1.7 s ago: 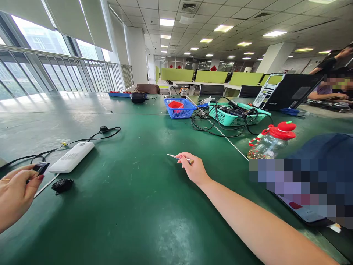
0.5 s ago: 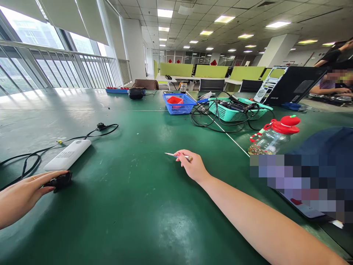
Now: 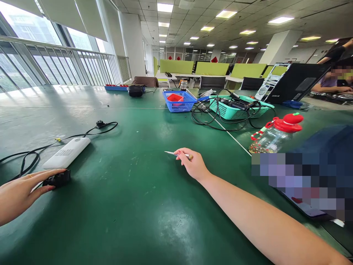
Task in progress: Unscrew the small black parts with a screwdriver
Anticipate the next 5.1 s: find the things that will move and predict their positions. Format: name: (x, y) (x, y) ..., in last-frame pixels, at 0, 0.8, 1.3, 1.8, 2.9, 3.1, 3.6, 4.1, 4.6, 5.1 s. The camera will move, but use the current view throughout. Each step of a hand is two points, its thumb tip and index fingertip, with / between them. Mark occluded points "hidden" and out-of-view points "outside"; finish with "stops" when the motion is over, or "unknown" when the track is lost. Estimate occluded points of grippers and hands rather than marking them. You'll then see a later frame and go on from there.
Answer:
silver screwdriver: (179, 155) (182, 159) (176, 172) (174, 179) (185, 156) (184, 157) (185, 160) (181, 168) (183, 160) (180, 160)
black plastic block part: hidden (154, 159) (163, 158) (162, 159) (164, 159) (165, 161) (164, 160) (164, 158) (164, 160) (162, 158)
flat black plastic cover: hidden (148, 158) (155, 157) (155, 156) hidden hidden hidden hidden hidden hidden
right hand: (178, 152)/(174, 156) (179, 158)/(175, 163) (171, 170)/(170, 173) (166, 174)/(170, 179) (181, 146)/(182, 158) (177, 149)/(180, 160) (179, 152)/(182, 164) (173, 164)/(177, 173) (177, 156)/(178, 165) (174, 157)/(176, 165)

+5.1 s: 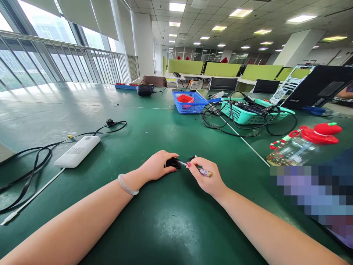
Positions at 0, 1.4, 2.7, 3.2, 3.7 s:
silver screwdriver: (195, 168) (207, 157) (206, 159) stops
black plastic block part: (173, 163) (173, 163) (91, 181) (70, 185) (70, 185)
small black and metal part: (192, 158) (192, 158) hidden hidden (49, 175)
left hand: (176, 169)/(178, 157) (173, 168)/(173, 159) (98, 183)/(101, 175) unknown
right hand: (189, 164)/(190, 172) (208, 146)/(204, 157) (206, 148)/(203, 158) stops

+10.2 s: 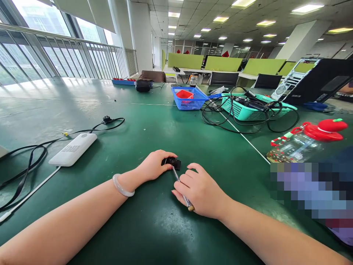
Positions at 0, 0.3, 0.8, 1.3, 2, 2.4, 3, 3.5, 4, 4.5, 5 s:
silver screwdriver: (183, 190) (185, 187) (200, 162) (199, 164) (199, 167) (191, 183) (190, 174) (201, 165) (201, 163) (214, 154) (204, 161)
small black and metal part: hidden hidden (193, 158) (193, 158) (193, 158) (193, 158) (193, 158) (193, 158) (193, 158) (193, 158) (183, 162)
left hand: (172, 165)/(177, 157) (173, 166)/(177, 157) (173, 167)/(178, 151) (175, 168)/(178, 158) (174, 169)/(176, 157) (173, 169)/(177, 157) (174, 170)/(177, 158) (175, 168)/(178, 158) (173, 161)/(175, 151) (166, 157)/(170, 154) (181, 174)/(185, 156)
right hand: (176, 189)/(181, 191) (178, 184)/(182, 189) (195, 159)/(194, 166) (193, 155)/(194, 169) (192, 158)/(194, 171) (185, 177)/(188, 187) (184, 170)/(186, 180) (196, 157)/(193, 168) (199, 156)/(194, 165) (217, 142)/(210, 156) (206, 148)/(200, 162)

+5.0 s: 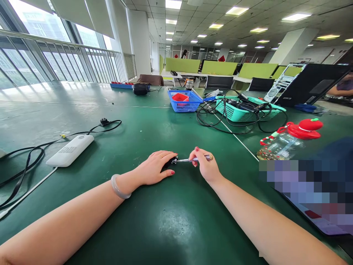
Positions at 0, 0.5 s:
silver screwdriver: (195, 159) (202, 156)
left hand: (174, 172)/(178, 156) (177, 173)/(183, 161)
right hand: (196, 146)/(192, 161) (208, 141)/(202, 156)

